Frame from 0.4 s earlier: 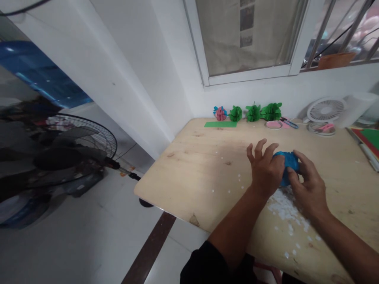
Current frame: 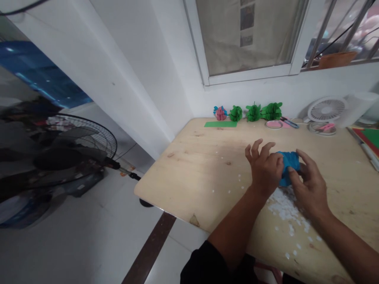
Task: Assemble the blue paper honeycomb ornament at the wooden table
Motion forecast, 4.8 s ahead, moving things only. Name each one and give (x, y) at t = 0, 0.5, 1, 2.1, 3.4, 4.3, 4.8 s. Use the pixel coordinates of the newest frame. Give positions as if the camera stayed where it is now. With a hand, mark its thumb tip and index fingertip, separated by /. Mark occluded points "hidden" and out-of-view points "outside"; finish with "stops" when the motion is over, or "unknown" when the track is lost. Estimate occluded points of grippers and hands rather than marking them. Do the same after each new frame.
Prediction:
blue paper honeycomb ornament: (288, 166) (293, 164) (300, 161) (296, 160) stops
left hand: (278, 158)/(281, 160) (290, 168)/(294, 171) (296, 172)/(296, 176) (295, 168)/(290, 166) (290, 166)/(287, 168) stops
right hand: (286, 168)/(293, 152) (296, 161)/(306, 149) (304, 160)/(313, 149) (299, 159)/(311, 148) (301, 159)/(309, 150) stops

